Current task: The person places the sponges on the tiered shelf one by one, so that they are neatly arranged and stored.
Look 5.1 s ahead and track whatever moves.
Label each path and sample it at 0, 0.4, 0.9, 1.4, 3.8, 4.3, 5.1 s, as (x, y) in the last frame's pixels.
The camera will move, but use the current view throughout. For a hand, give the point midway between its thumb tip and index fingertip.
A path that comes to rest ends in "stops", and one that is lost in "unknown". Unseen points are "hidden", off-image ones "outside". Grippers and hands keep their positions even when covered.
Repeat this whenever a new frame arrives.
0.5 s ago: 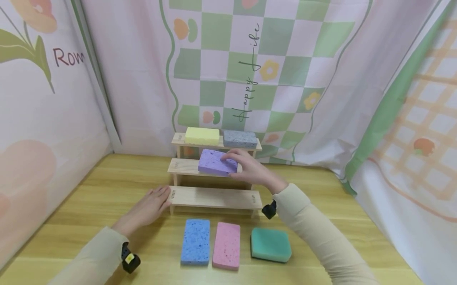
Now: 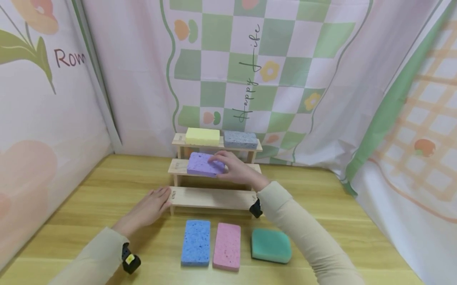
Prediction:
right hand: (222, 169) (218, 170) (216, 168) (215, 167) (245, 182) (253, 195) (269, 220)

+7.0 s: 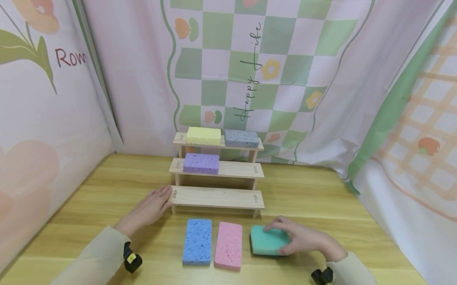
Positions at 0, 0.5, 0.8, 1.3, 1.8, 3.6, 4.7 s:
green scouring sponge: (270, 241) (272, 235) (271, 230) (271, 216) (268, 202) (244, 163) (241, 164)
right hand: (280, 242) (281, 235) (282, 231) (282, 217) (279, 203) (256, 164) (254, 166)

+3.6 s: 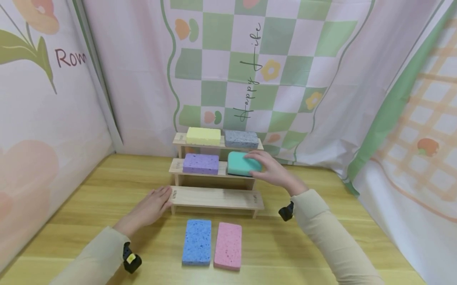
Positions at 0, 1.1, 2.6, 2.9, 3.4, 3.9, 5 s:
right hand: (256, 165) (253, 166) (251, 175) (247, 187) (243, 203) (240, 225) (244, 250)

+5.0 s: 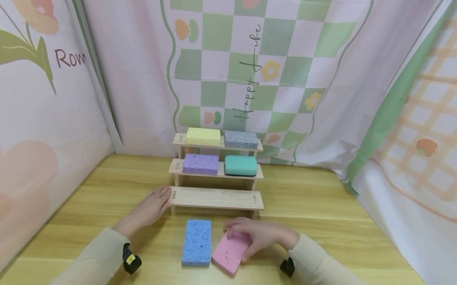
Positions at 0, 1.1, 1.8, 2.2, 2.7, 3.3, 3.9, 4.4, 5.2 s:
pink sponge: (231, 251) (237, 249) (234, 229) (225, 216) (213, 204) (204, 196) (199, 196) stops
right hand: (244, 250) (255, 247) (251, 227) (241, 215) (228, 204) (218, 198) (213, 197) stops

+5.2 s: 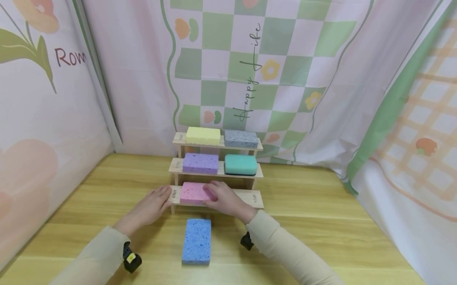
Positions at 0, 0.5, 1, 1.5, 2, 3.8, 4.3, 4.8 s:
bright blue sponge: (197, 241) (197, 241) (197, 241) (197, 241) (197, 241) (198, 244) (202, 245) (210, 238)
right hand: (212, 195) (212, 195) (216, 194) (217, 205) (213, 229) (218, 246) (221, 246) (230, 239)

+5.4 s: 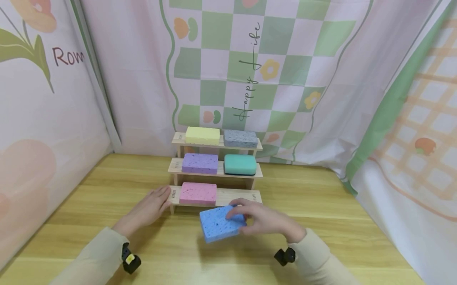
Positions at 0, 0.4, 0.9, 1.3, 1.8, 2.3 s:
bright blue sponge: (223, 223) (229, 214) (238, 204) (241, 199) (241, 195) (239, 195)
right hand: (243, 225) (250, 217) (257, 208) (259, 203) (257, 199) (255, 199)

